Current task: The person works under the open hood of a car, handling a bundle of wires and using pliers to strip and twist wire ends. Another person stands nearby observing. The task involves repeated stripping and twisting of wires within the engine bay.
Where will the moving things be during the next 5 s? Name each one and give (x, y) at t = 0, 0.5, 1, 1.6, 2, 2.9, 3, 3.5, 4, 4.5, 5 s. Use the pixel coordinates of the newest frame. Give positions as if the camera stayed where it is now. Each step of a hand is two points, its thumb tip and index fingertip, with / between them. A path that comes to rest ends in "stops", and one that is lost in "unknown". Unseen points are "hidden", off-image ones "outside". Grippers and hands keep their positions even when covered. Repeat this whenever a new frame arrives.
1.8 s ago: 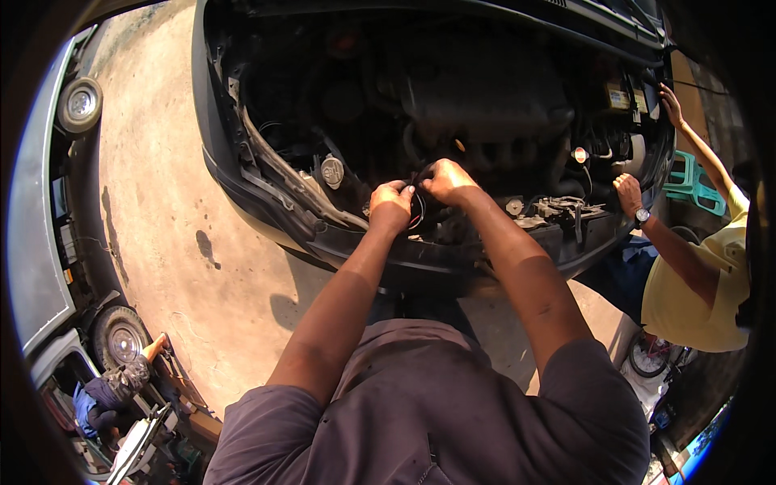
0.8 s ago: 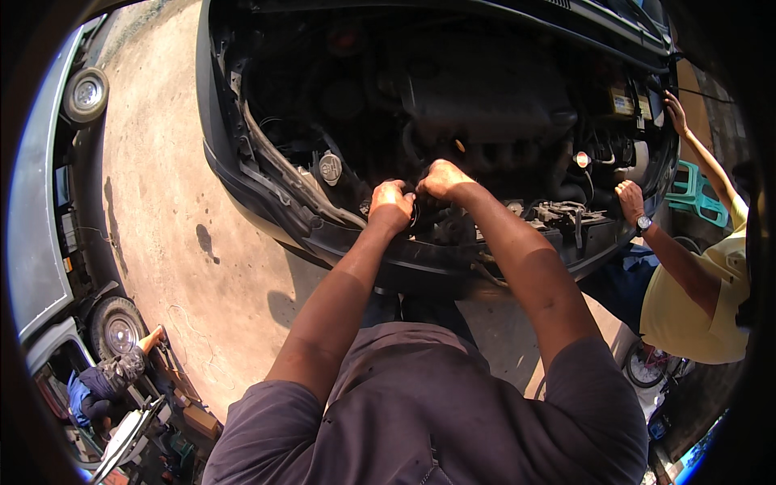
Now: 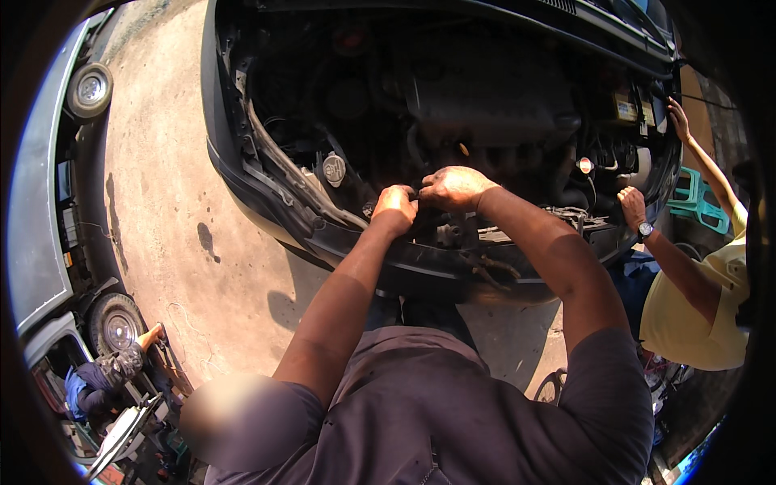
right hand: (430, 202)/(425, 198) (420, 189)/(416, 195) (434, 193)/(421, 185) (432, 184)/(432, 187) (428, 188)/(427, 193) (441, 184)/(438, 178) (439, 192)/(434, 188) (434, 191)/(428, 184) (427, 185)/(423, 193) (427, 186)/(424, 195) (428, 188)/(424, 185)

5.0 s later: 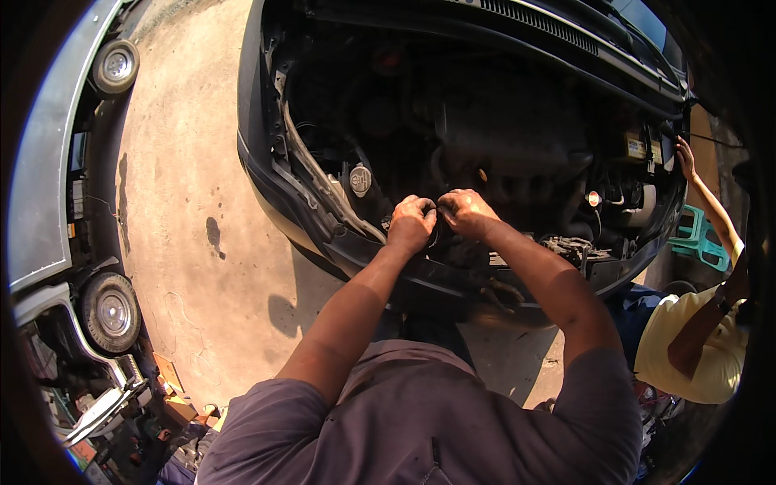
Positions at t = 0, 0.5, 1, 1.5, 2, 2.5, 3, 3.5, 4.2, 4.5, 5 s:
black wire bundle: (435, 228) (436, 226) (434, 218) (430, 220) (437, 219) (457, 192) (469, 191) (465, 199) (463, 219) (455, 226) hidden
roll of black electrical tape: (445, 209) (443, 205) (419, 198) (415, 210) (416, 207) (424, 197) (435, 189) (426, 209) (363, 299) (364, 299) (361, 309)
left hand: (435, 212)/(431, 206) (433, 210)/(431, 205) (431, 206)/(429, 202) (420, 203)/(423, 205) (428, 210)/(430, 210) (431, 197)/(432, 190) (448, 206)/(443, 194) (439, 224)/(429, 210) (399, 311)/(372, 299) (404, 312)/(382, 299) (369, 321)/(363, 309)
right hand: (445, 209)/(441, 206) (447, 214)/(442, 205) (430, 223)/(435, 220) (438, 213)/(441, 213) (442, 208)/(441, 209) (472, 201)/(478, 192) (490, 193)/(499, 180) (486, 197)/(499, 176) (487, 214)/(499, 178) (501, 222)/(516, 188) (462, 281)/(461, 257)

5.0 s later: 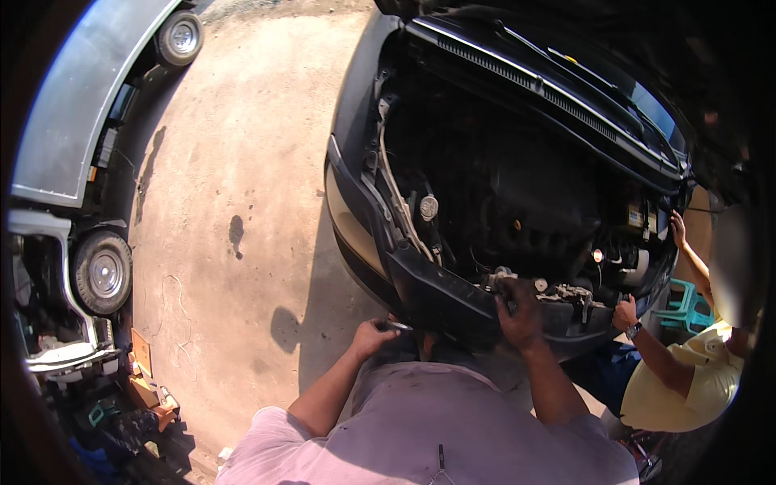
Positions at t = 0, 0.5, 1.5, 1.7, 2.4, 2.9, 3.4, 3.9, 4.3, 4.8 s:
roll of black electrical tape: (390, 325) (369, 393) (303, 453) (308, 452) (341, 440) (358, 424) (320, 462) (340, 483) (347, 471) (363, 462)
left hand: (398, 335)/(390, 326) (391, 400)/(357, 371) (306, 450)/(298, 445) (308, 458)/(305, 456) (369, 443)/(342, 422) (385, 433)/(361, 423) (350, 472)/(325, 457) (366, 480)/(348, 478) (377, 482)/(360, 469) outside/(362, 484)
right hand: (498, 300)/(501, 279) (398, 402)/(382, 395) (327, 457)/(307, 452) (330, 458)/(313, 452) (354, 457)/(351, 440) (384, 425)/(376, 421) (359, 459)/(345, 448) outside/(337, 484) (363, 462)/(359, 465) (377, 420)/(381, 416)

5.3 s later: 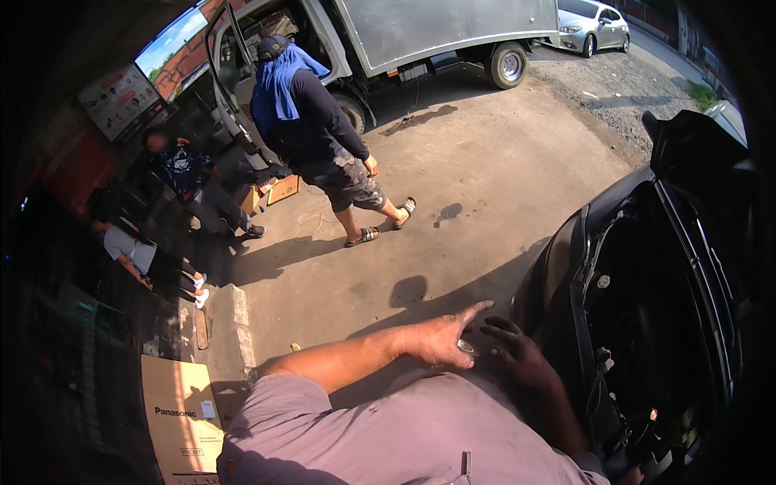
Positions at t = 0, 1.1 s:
left hand: (468, 365)/(487, 304) (450, 375)/(489, 318)
right hand: (492, 349)/(487, 329) (475, 363)/(461, 350)

